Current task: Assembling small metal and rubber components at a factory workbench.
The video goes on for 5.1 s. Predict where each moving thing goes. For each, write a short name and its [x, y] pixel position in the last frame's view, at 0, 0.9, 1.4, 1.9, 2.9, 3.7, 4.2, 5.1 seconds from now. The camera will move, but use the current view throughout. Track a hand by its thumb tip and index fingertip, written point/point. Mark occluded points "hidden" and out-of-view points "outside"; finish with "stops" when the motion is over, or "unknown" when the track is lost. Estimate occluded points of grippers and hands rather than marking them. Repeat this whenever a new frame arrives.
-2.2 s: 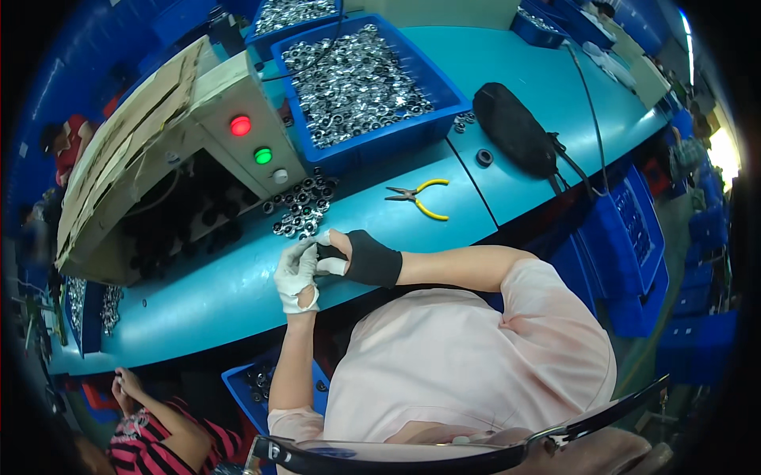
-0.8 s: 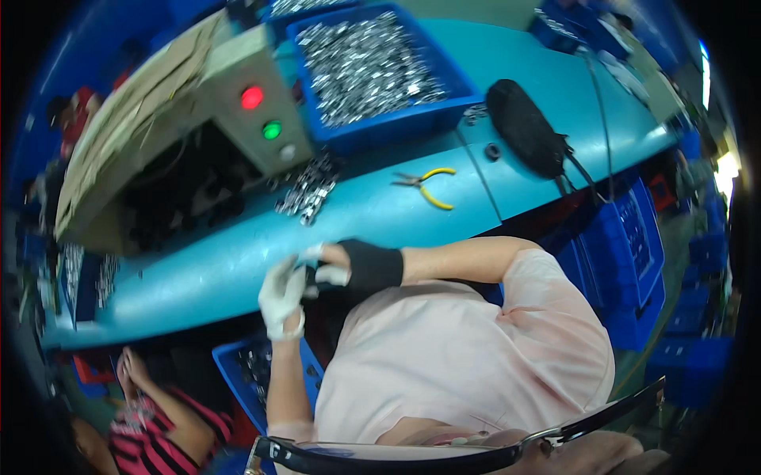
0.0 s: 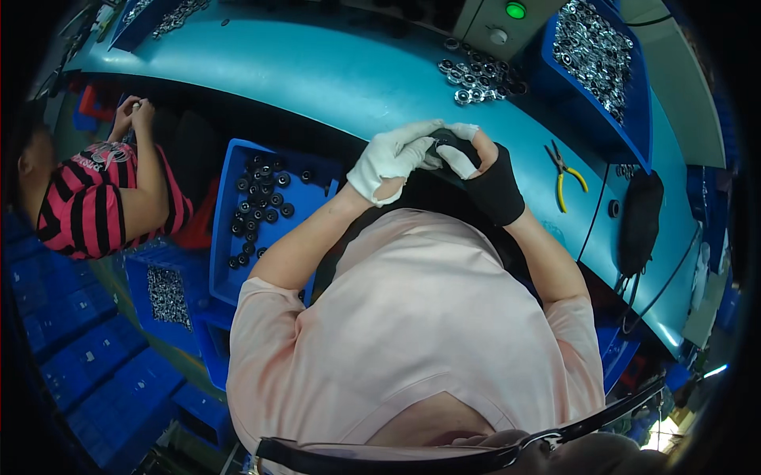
black rubber tire: hidden hidden hidden hidden [419, 67] [466, 103] [471, 105] [461, 97]
chrome wheel hub: hidden hidden hidden hidden hidden [516, 114] [505, 123] [491, 127]
left hand: [432, 146]/[440, 129] [413, 9]/outside outside outside [422, 56]/[422, 49] [462, 92]/[463, 87] [464, 93]/[469, 91] [448, 96]/[487, 94]
right hand: [445, 152]/[447, 131] [495, 149]/[492, 137] [507, 127]/[516, 100] [507, 112]/[508, 99] [510, 109]/[509, 103] [508, 124]/[518, 101] [499, 132]/[505, 109] [485, 140]/[490, 112]

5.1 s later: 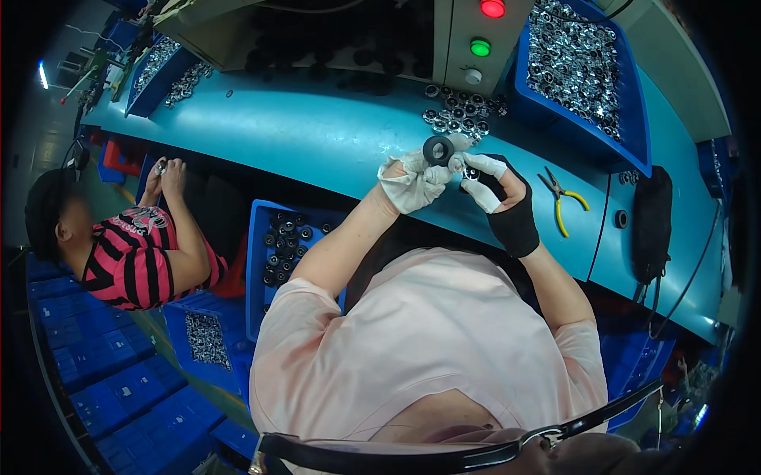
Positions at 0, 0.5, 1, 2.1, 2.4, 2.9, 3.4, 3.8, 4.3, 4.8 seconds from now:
black rubber tire: [438, 151] [464, 156] [461, 152] [453, 155] [454, 150] [454, 150] [452, 149] [452, 149] [463, 148] [460, 148]
chrome wheel hub: [471, 173] [487, 165] [482, 162] [475, 154] [480, 156] [476, 158] stops
left hand: [424, 154]/[464, 140] [461, 165]/[461, 143] [459, 166]/[458, 138] [447, 134]/[449, 153] [444, 132]/[450, 157] [440, 131]/[452, 148] [435, 127]/[449, 148] [441, 131]/[450, 148] [462, 168]/[455, 120] [459, 166]/[449, 119]
right hand: [467, 187]/[467, 159] [481, 175]/[485, 154] [476, 172]/[479, 153] [471, 166]/[472, 147] [475, 165]/[478, 145] [470, 168]/[472, 149] stops

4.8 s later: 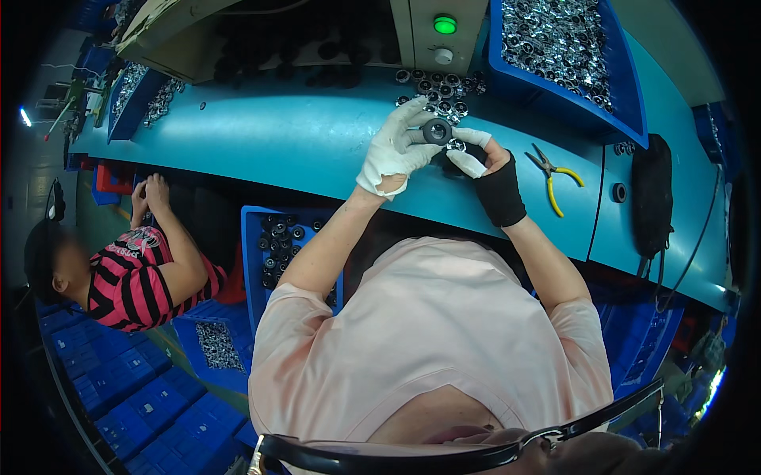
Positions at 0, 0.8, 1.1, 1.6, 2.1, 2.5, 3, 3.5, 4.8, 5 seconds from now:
black rubber tire: [438, 132] [437, 120] [434, 120] [429, 119] [429, 115] [428, 119] [425, 117] [431, 121] [451, 147] [449, 149]
chrome wheel hub: [457, 146] [458, 132] [458, 130] [449, 130] [448, 132] [446, 128] [444, 130] [438, 123] hidden hidden
left hand: [438, 152]/[423, 103] [436, 135]/[425, 101] [433, 133]/[422, 99] [429, 131]/[418, 100] [428, 129]/[423, 102] [417, 117]/[425, 119] [404, 113]/[420, 113] [413, 120]/[429, 118] [446, 147]/[448, 137] [437, 146]/[449, 142]
right hand: [452, 155]/[453, 134] [460, 142]/[458, 122] [455, 141]/[452, 122] [448, 139]/[447, 118] [445, 140]/[443, 119] [441, 140]/[441, 120] [445, 142]/[444, 118] [441, 137]/[440, 108] [446, 161]/[454, 141] [446, 162]/[447, 147]

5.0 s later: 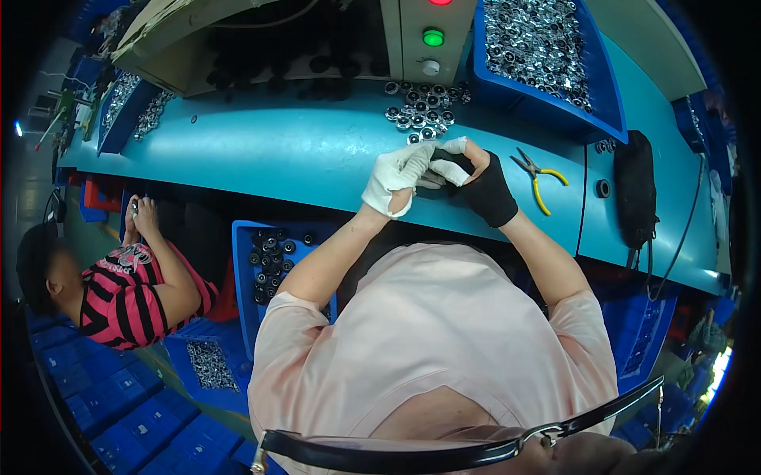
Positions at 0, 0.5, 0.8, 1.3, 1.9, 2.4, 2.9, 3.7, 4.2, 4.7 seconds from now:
black rubber tire: [439, 157] [437, 151] [426, 165] [282, 244] hidden hidden hidden hidden hidden hidden
black rubber tire: hidden hidden hidden hidden hidden hidden [359, 77] [408, 135] [430, 146] [424, 152]
chrome wheel hub: hidden hidden hidden hidden hidden [479, 115] [472, 130] [471, 149] [449, 157] [443, 162]
left hand: [427, 154]/[438, 150] [427, 149]/[430, 140] [431, 173]/[428, 152] [287, 249]/[278, 239] [338, 4]/outside outside [352, 59]/[362, 65] [395, 121]/[408, 119] [417, 142]/[427, 131] [409, 140]/[430, 147]
right hand: [436, 169]/[437, 155] [438, 170]/[437, 145] [434, 179]/[428, 158] [475, 109]/[465, 85] [465, 107]/[468, 98] [481, 128]/[476, 106] [469, 139]/[468, 119] [468, 158]/[468, 141] [445, 169]/[443, 151] [441, 175]/[440, 155]

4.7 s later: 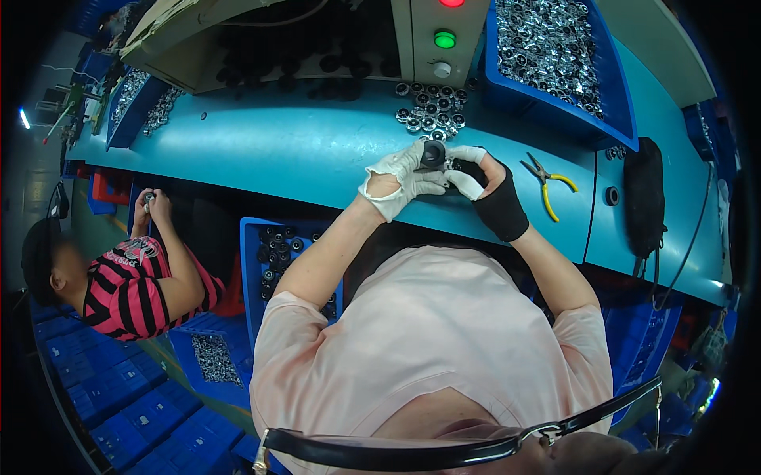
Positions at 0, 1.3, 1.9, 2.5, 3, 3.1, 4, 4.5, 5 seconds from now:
black rubber tire: [433, 154] [443, 154] [450, 169] [453, 166] [450, 164] [449, 165] [448, 165] [421, 170] hidden
left hand: [418, 143]/[439, 150] [432, 146]/[448, 147] [452, 176]/[452, 157] [445, 170]/[455, 157] [439, 163]/[447, 156] [441, 163]/[447, 158] [447, 160]/[441, 153] [420, 178]/[418, 165] [299, 247]/[292, 254]
right hand: [449, 178]/[449, 158] [442, 169]/[443, 146] [453, 183]/[449, 158] [449, 180]/[453, 160] [447, 174]/[445, 157] [450, 174]/[447, 158] [447, 176]/[445, 157] [436, 186]/[433, 163] [416, 238]/[395, 225]

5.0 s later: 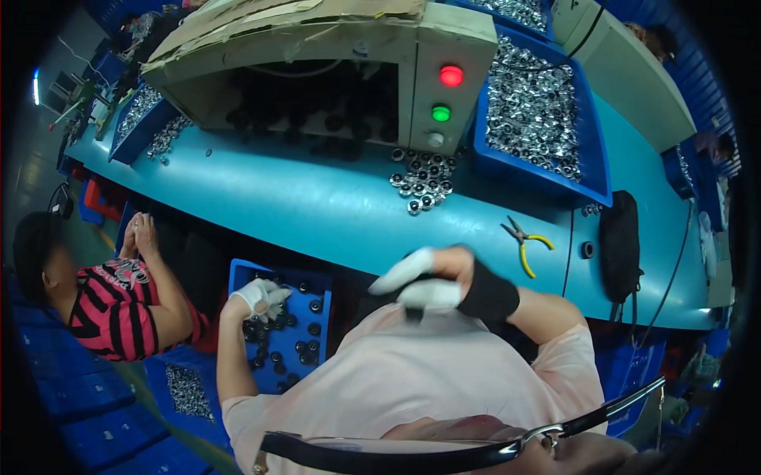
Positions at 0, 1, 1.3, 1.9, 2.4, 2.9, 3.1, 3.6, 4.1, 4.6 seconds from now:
black rubber tire: hidden hidden hidden [408, 201] [426, 214] [424, 219] [423, 217] [415, 211] [418, 214] [425, 213]
left hand: [289, 294]/[282, 300] [355, 73]/[354, 65] [357, 90]/[363, 73] [399, 196]/[403, 186] [419, 212]/[419, 199] [419, 218]/[418, 204] [417, 215]/[416, 200] [408, 208]/[410, 196] [415, 215]/[411, 197] [417, 212]/[421, 201]
right hand: [406, 297]/[387, 285] [450, 211]/[443, 193] [452, 218]/[449, 202] [456, 227]/[452, 211] [442, 225]/[445, 204] [453, 227]/[452, 209] [462, 226]/[456, 212] [462, 225]/[448, 201] [452, 226]/[447, 203] [444, 228]/[443, 205]

